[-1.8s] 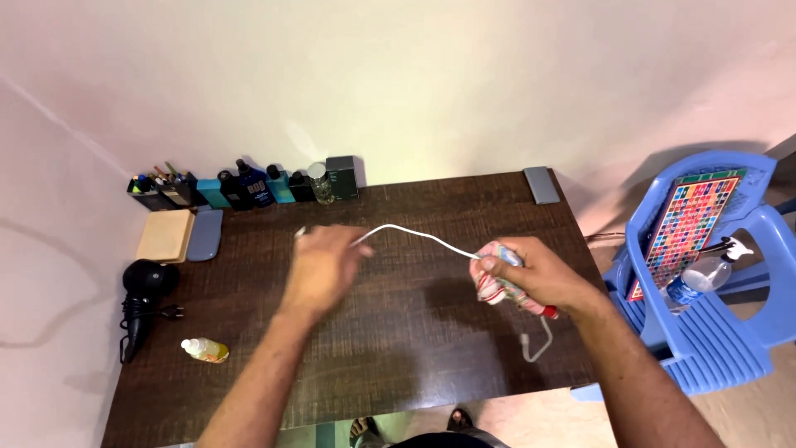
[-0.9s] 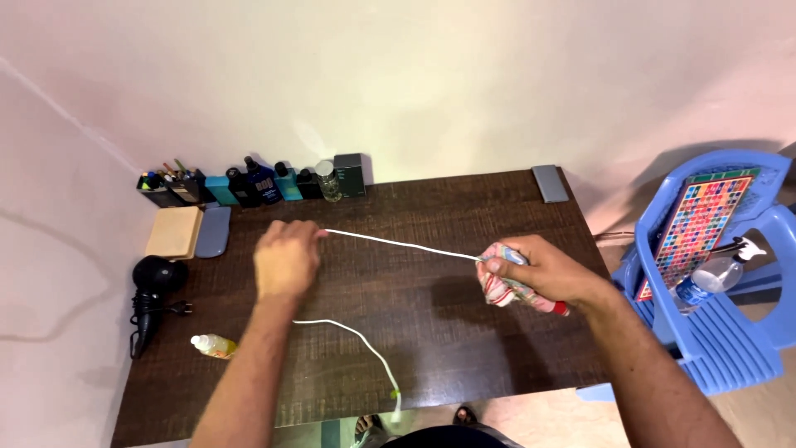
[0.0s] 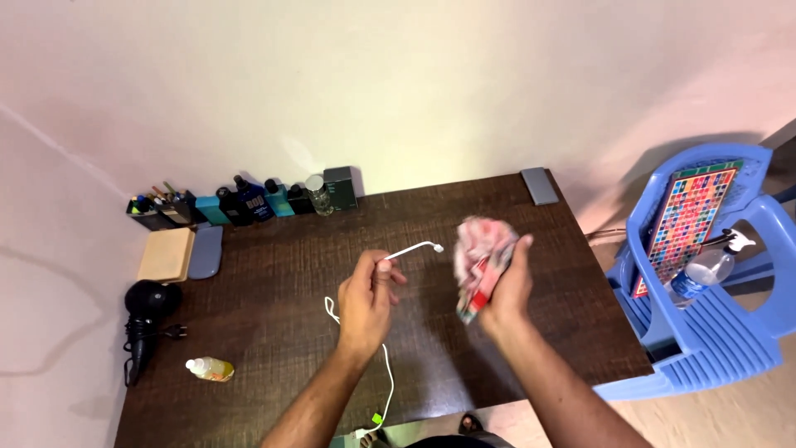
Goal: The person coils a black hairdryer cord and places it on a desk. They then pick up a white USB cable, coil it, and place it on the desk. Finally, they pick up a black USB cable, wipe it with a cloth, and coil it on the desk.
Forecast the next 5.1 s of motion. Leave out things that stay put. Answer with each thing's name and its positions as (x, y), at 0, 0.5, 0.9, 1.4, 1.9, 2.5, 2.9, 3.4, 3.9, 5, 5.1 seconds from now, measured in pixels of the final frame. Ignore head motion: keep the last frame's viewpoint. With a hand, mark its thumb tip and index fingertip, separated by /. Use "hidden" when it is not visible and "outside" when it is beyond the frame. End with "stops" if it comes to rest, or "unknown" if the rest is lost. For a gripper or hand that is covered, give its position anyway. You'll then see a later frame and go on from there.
white USB cable: (383, 346) (328, 334) (330, 333) (336, 335) (334, 332) (391, 335) (403, 322) (430, 324) (440, 314) (414, 282) (411, 278)
pink and blue patterned cloth: (480, 263) (457, 267) (446, 273) (476, 265) (480, 251) (427, 335) stops
left hand: (384, 262)/(396, 263) (401, 314)/(408, 305) (430, 294)/(429, 300) (414, 287)/(418, 289) (414, 311)/(423, 307) (411, 276)/(413, 270) (408, 277)/(415, 271) (381, 257)/(386, 255) (398, 267)/(394, 243) (414, 270)/(415, 251) (406, 268)/(415, 258)
right hand: (530, 235)/(497, 243) (449, 254)/(451, 252) (443, 250)/(449, 251) (486, 229)/(482, 243) (496, 227)/(495, 225) (414, 280)/(410, 269) (418, 274)/(416, 265) (428, 269)/(416, 257) (426, 272)/(418, 249) (415, 291)/(413, 277) (415, 292)/(412, 275)

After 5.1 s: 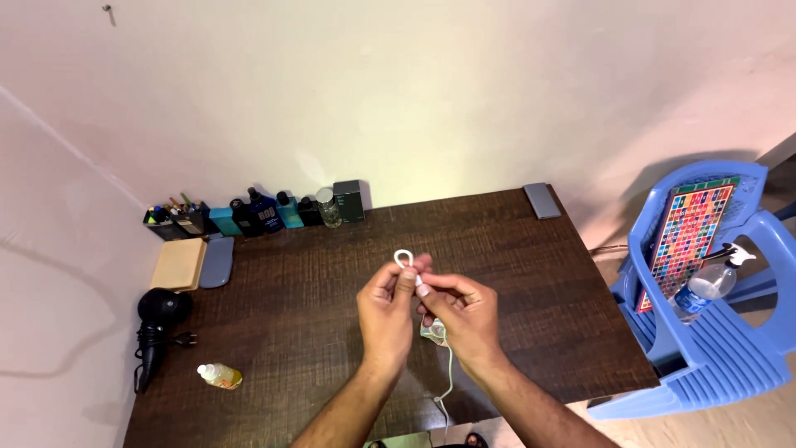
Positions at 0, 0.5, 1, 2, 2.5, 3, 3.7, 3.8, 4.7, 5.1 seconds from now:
white USB cable: (419, 284) (412, 285) (422, 295) (426, 302) (418, 292) (420, 284) (436, 298) (432, 297) (378, 271) (370, 258)
left hand: (415, 273)/(423, 264) (406, 285)/(411, 291) (411, 291)/(429, 306) (416, 286)/(431, 295) (415, 292)/(424, 284) (421, 287)/(439, 291) (431, 307)/(428, 298) (425, 308)/(423, 299) (367, 250)/(385, 260) (364, 256)/(384, 272)
right hand: (423, 297)/(420, 281) (420, 295)/(424, 287) (436, 291)/(431, 278) (440, 284)/(435, 275) (424, 298)/(425, 285) (428, 288)/(427, 282) (434, 284)/(437, 290) (432, 282)/(433, 290) (395, 319)/(390, 305) (407, 316)/(407, 312)

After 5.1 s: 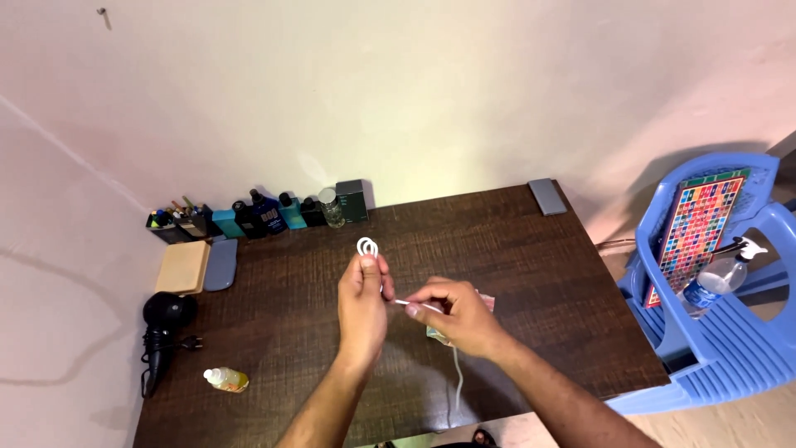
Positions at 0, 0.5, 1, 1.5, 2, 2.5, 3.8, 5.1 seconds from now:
white USB cable: (372, 258) (404, 276) (427, 289) (409, 283) (405, 275) (409, 272) (407, 280) (402, 277)
left hand: (366, 256)/(386, 272) (398, 272)/(409, 290) (415, 291)/(417, 327) (403, 282)/(413, 297) (397, 272)/(417, 271) (401, 268)/(421, 281) (401, 274)/(414, 285) (403, 282)/(407, 276)
right hand: (410, 316)/(410, 311) (416, 307)/(415, 301) (427, 301)/(428, 291) (423, 291)/(415, 278) (414, 289)/(413, 271) (420, 280)/(430, 277) (422, 294)/(413, 280) (422, 303)/(420, 296)

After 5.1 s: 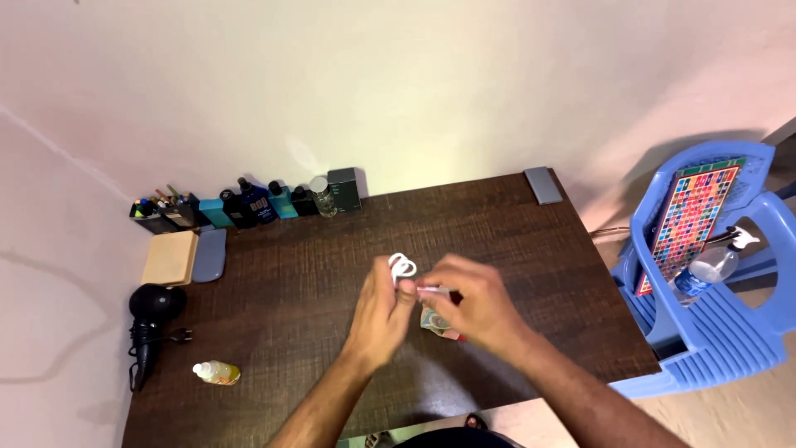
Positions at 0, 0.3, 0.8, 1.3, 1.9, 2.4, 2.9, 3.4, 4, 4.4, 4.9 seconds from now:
white USB cable: (403, 270) (418, 282) (395, 262) (383, 278) (423, 284) (425, 292) (419, 304) (429, 336) (461, 356) (467, 368) (463, 360)
left hand: (405, 277)/(407, 269) (423, 285)/(427, 286) (387, 264)/(406, 267) (359, 260)/(386, 258) (397, 295)/(434, 278) (410, 281)/(426, 289) (410, 287)/(424, 314) (421, 319)/(415, 333) (475, 368)/(471, 357) (479, 367)/(472, 362) (476, 364)/(461, 351)
right hand: (424, 297)/(422, 290) (429, 275)/(424, 268) (417, 306)/(405, 268) (413, 334)/(399, 296) (425, 303)/(418, 291) (436, 282)/(423, 271) (427, 305)/(418, 282) (435, 337)/(425, 315) (469, 335)/(447, 312) (485, 363)/(469, 341) (478, 359)/(466, 342)

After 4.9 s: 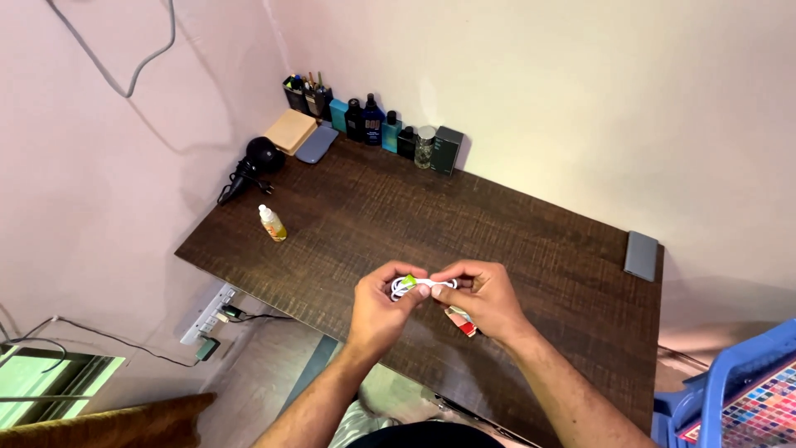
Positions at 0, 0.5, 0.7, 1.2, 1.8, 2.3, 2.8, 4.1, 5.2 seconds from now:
white USB cable: (422, 285) (422, 280) (427, 279) (413, 283) (416, 278) (431, 283) (420, 278) (259, 231) (267, 229)
left hand: (428, 290)/(424, 275) (424, 285)/(421, 280) (424, 289)/(423, 285) (414, 288)/(404, 284) (420, 287)/(411, 284) (437, 289)/(431, 287) (412, 290)/(414, 283) (238, 213)/(235, 210) (249, 211)/(245, 213)
right hand: (434, 294)/(435, 278) (430, 283)/(429, 268) (429, 280)/(426, 266) (423, 285)/(422, 264) (430, 284)/(437, 247) (440, 284)/(443, 271) (414, 282)/(420, 266) (247, 196)/(249, 191) (250, 207)/(254, 208)

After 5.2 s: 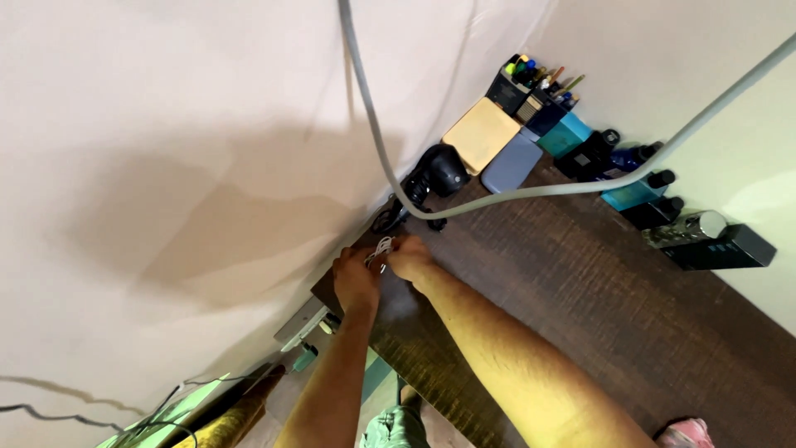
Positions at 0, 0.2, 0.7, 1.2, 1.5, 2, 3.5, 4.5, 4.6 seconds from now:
white USB cable: (379, 251) (387, 241) (403, 231) (412, 225) (415, 226) (414, 225) (414, 225) hidden hidden
left hand: (385, 258)/(376, 254) (384, 255)/(379, 248) (399, 249)/(400, 239) (405, 245)/(406, 231) (411, 241)/(413, 234) (405, 249)/(408, 243) outside outside unknown
right hand: (388, 255)/(389, 248) (391, 246)/(393, 243) (404, 242)/(408, 235) (405, 238)/(410, 229) (407, 241)/(412, 241) (461, 254)/(455, 242) outside outside unknown

